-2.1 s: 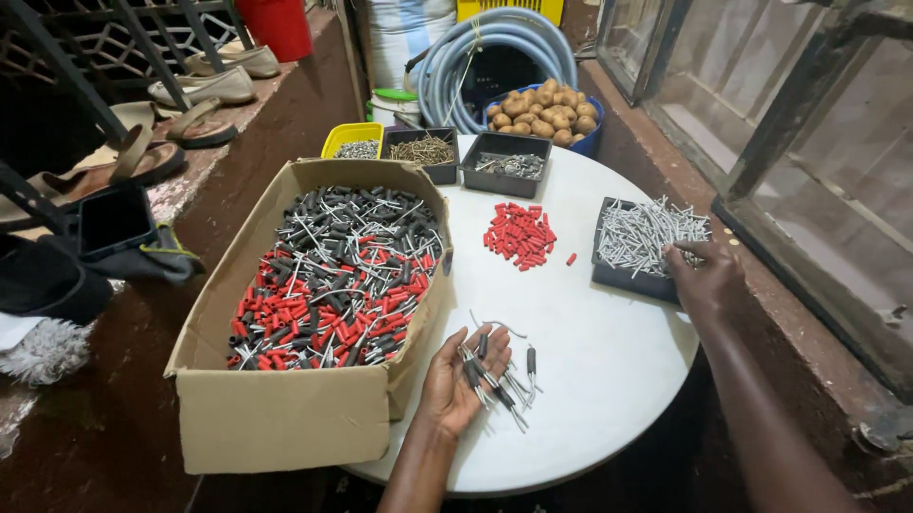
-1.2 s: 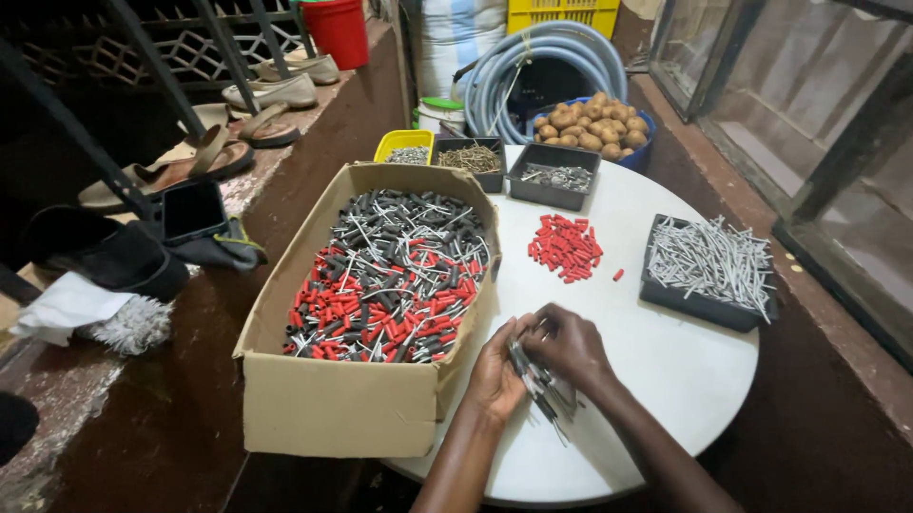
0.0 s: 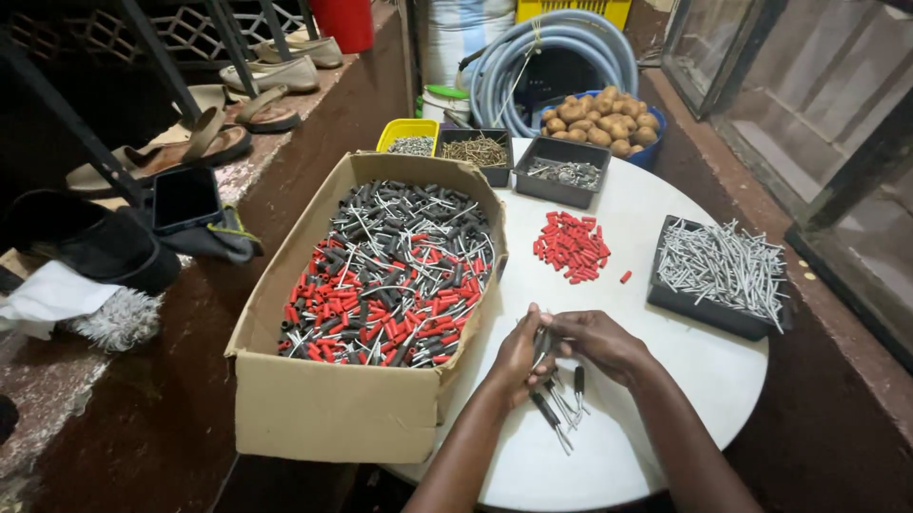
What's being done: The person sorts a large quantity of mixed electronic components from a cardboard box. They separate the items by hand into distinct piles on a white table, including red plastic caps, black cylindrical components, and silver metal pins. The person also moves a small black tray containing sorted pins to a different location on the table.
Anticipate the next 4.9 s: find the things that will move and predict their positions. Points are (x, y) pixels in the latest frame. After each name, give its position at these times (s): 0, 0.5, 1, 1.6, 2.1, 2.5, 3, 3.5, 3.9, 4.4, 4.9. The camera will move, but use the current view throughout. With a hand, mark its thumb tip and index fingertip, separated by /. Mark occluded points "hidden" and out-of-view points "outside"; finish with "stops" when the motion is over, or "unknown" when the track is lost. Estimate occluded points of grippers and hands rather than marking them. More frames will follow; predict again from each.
handful of black sleeved wire pieces: (542, 343) (541, 340) (537, 330) (535, 344) (539, 352) (539, 339) (549, 344) (551, 364) (401, 230) (367, 219) hidden
small bunch of silver pins: hidden hidden hidden (552, 319) (554, 306) (558, 290) (561, 287) (612, 262) (729, 225) (732, 236) hidden
left hand: (534, 307)/(555, 319) (543, 329)/(548, 338) (546, 322)/(556, 342) (544, 339)/(551, 352) (536, 332)/(551, 349) (536, 330)/(552, 341) (544, 310)/(562, 339) (548, 332)/(558, 366) (402, 205)/(416, 214) (369, 206)/(374, 200) (381, 208)/(377, 196)
right hand: (544, 324)/(537, 332) (541, 308)/(539, 320) (577, 269)/(574, 289) (523, 314)/(523, 325) (535, 301)/(546, 320) (550, 282)/(556, 303) (544, 290)/(554, 304) (625, 242)/(615, 252) (733, 203)/(721, 205) (715, 237)/(728, 242) (739, 235)/(749, 244)

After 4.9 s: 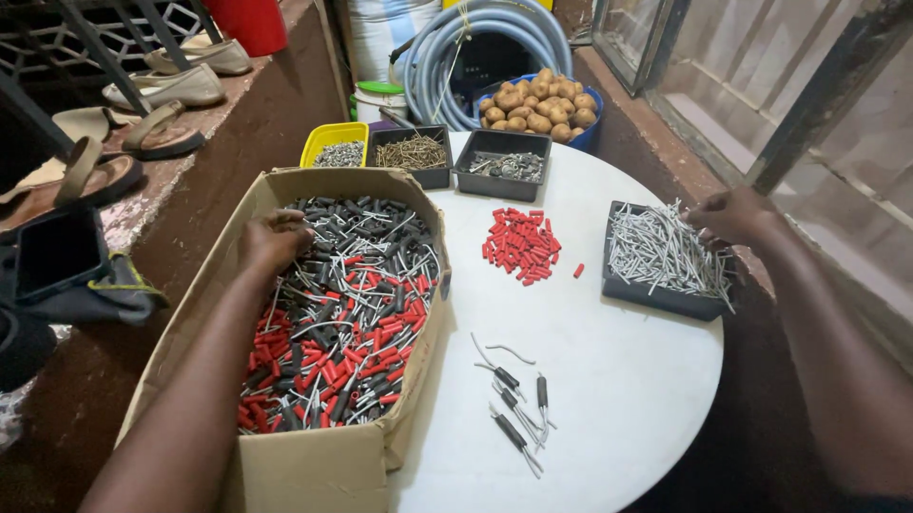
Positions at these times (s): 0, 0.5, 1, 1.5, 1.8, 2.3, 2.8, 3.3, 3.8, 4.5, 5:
left hand: (311, 234)/(304, 220) (313, 218)/(308, 210) (310, 202)/(300, 192) (270, 229)/(293, 241) (260, 235)/(271, 259) (292, 342)/(295, 333) (253, 285)/(260, 299) (285, 307)/(290, 303) (282, 333)/(288, 325) (288, 334)/(274, 318) (272, 296)/(280, 321)
right hand: (684, 217)/(695, 225) (652, 245)/(652, 239) (377, 249)/(382, 235) (310, 245)/(324, 239) (289, 310)/(298, 297) (326, 320)/(335, 313) (299, 326)/(304, 314) (298, 332)/(310, 313) (300, 238)/(303, 257) (291, 296)/(286, 297) (307, 255)/(310, 262)

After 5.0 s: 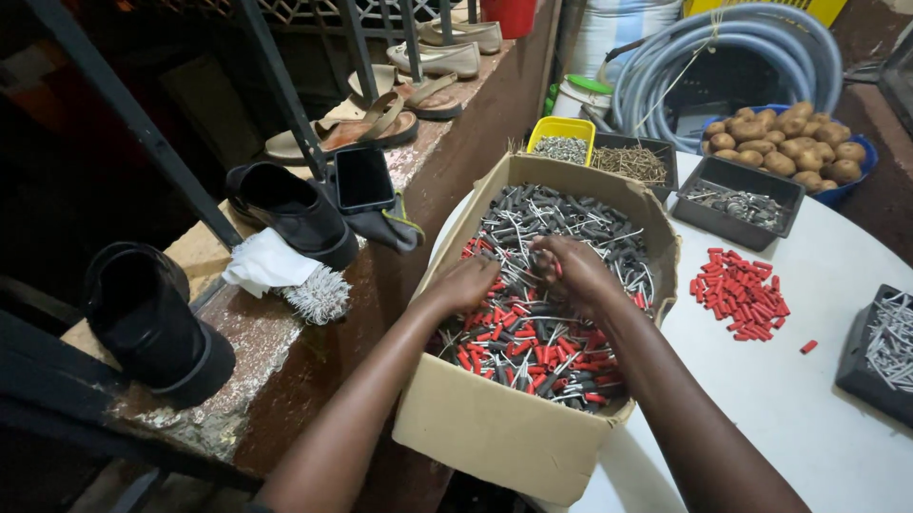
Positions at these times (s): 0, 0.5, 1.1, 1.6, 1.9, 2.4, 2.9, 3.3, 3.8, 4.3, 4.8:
handful of red plastic caps: hidden hidden (491, 267) (472, 250) hidden hidden hidden (486, 281) (486, 265) (479, 258) (481, 268)
left hand: (501, 268)/(490, 289) (497, 258)/(487, 282) (490, 233)/(520, 248) (479, 214)/(486, 237) (493, 225)/(501, 225) (493, 219)/(504, 242) (487, 229)/(506, 248) (494, 246)/(498, 261) (500, 235)/(506, 252) (492, 229)/(494, 249) (491, 238)/(495, 254)
right hand: (540, 242)/(536, 247) (502, 297)/(507, 286) (511, 237)/(514, 234) (506, 312)/(496, 306) (501, 327)/(500, 315) (468, 335)/(482, 310) (492, 320)/(491, 289) (487, 263)/(489, 249) (516, 253)/(521, 243) (499, 327)/(491, 310) (522, 256)/(528, 244)

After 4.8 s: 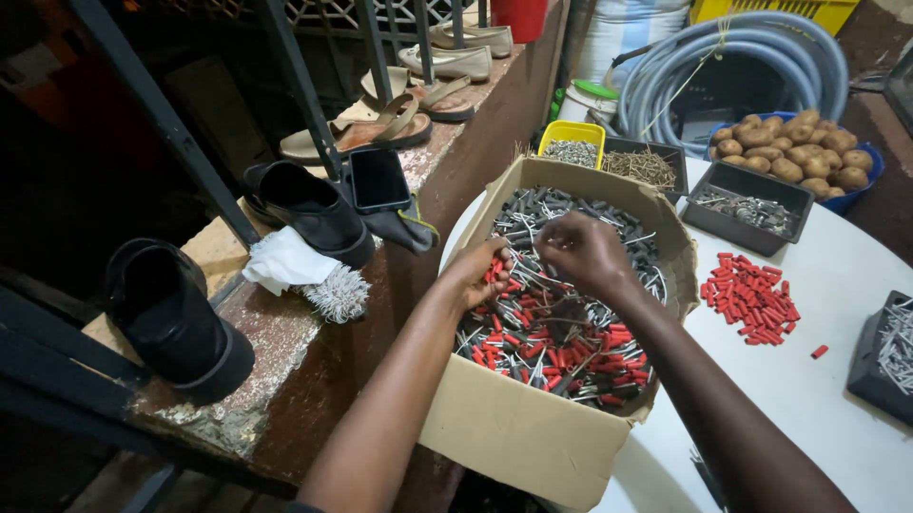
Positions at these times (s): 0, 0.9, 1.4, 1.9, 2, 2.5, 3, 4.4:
left hand: (503, 239)/(507, 256) (498, 231)/(526, 240) (507, 236)/(523, 248) (500, 229)/(506, 241) (501, 229)/(508, 241) (501, 229)/(505, 244) (501, 230)/(507, 245) (506, 231)/(499, 248)
right hand: (536, 257)/(542, 245) (512, 321)/(522, 323) (529, 237)/(530, 227) (520, 312)/(527, 301) (519, 311)/(529, 301) (523, 312)/(525, 305) (535, 271)/(525, 273) (530, 264)/(530, 256)

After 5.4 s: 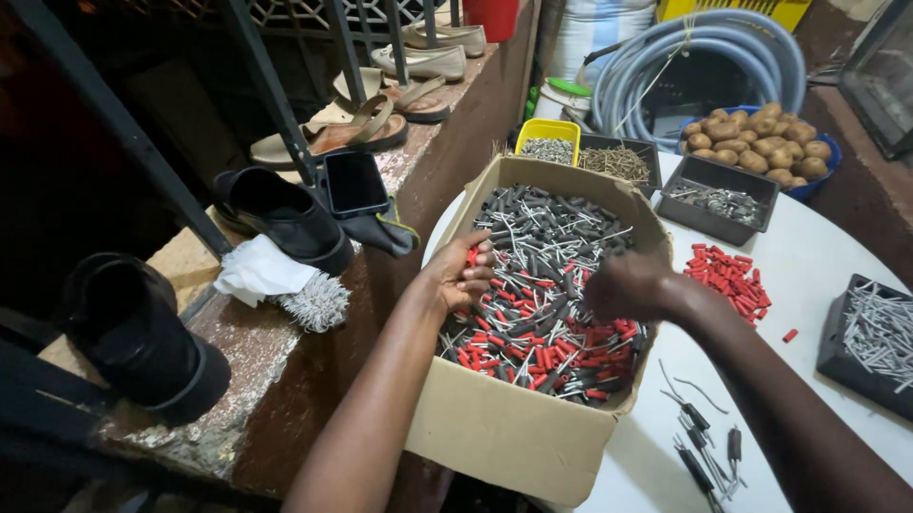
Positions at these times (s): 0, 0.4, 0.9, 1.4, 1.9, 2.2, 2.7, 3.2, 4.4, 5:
handful of red plastic caps: (472, 258) (480, 266) (534, 253) (547, 268) (530, 259) stops
left hand: (491, 230)/(484, 248) (501, 233)/(504, 249) (542, 221)/(557, 236) (558, 240)/(571, 260) (544, 234)/(543, 247) (543, 233)/(539, 246) (540, 230)/(535, 245) (543, 236)/(543, 252) (551, 238)/(555, 251) (526, 238)/(540, 238)
right hand: (598, 321)/(592, 312) (607, 342)/(596, 326) (594, 339)/(585, 327) (573, 259)/(581, 242) (579, 339)/(576, 337) (602, 301)/(597, 287) (567, 343)/(566, 321) (575, 278)/(577, 276) (623, 348)/(621, 338) (623, 301)/(621, 297)

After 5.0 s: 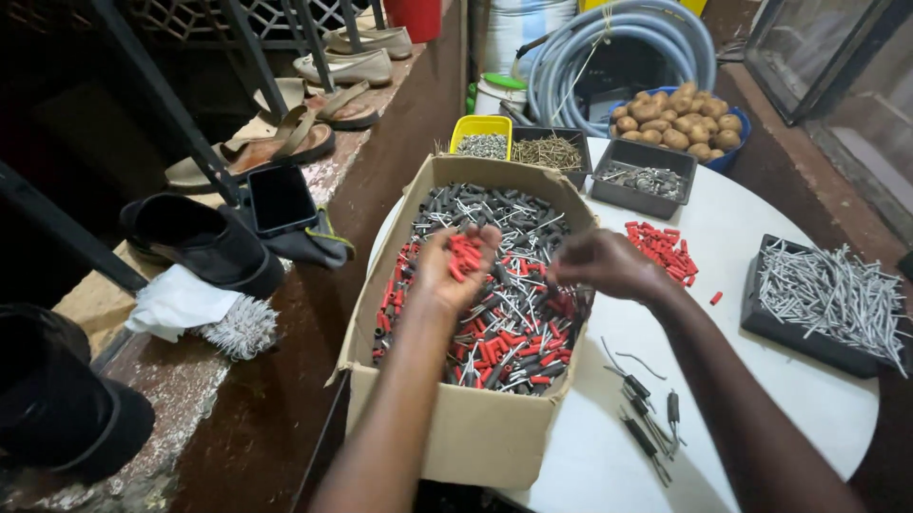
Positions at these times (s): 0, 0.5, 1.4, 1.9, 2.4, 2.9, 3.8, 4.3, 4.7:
handful of red plastic caps: (464, 255) (661, 295) hidden hidden hidden hidden hidden hidden hidden
pile of red plastic caps: (662, 252) (662, 252) (672, 275) (663, 284) (661, 286) (665, 282) (674, 270) stops
left hand: (458, 233)/(471, 231) (626, 262)/(646, 259) (645, 235)/(639, 236) (658, 233)/(651, 242) (652, 227)/(654, 231) (657, 219)/(661, 230) (617, 259)/(595, 264) (502, 399)/(470, 419) (437, 285)/(440, 286)
right hand: (550, 282)/(549, 279) (663, 278)/(649, 264) (731, 259)/(711, 250) (714, 248)/(705, 246) (698, 235)/(685, 229) (700, 237)/(682, 231) (639, 228)/(636, 221) (539, 292)/(539, 296) (534, 297)/(545, 292)

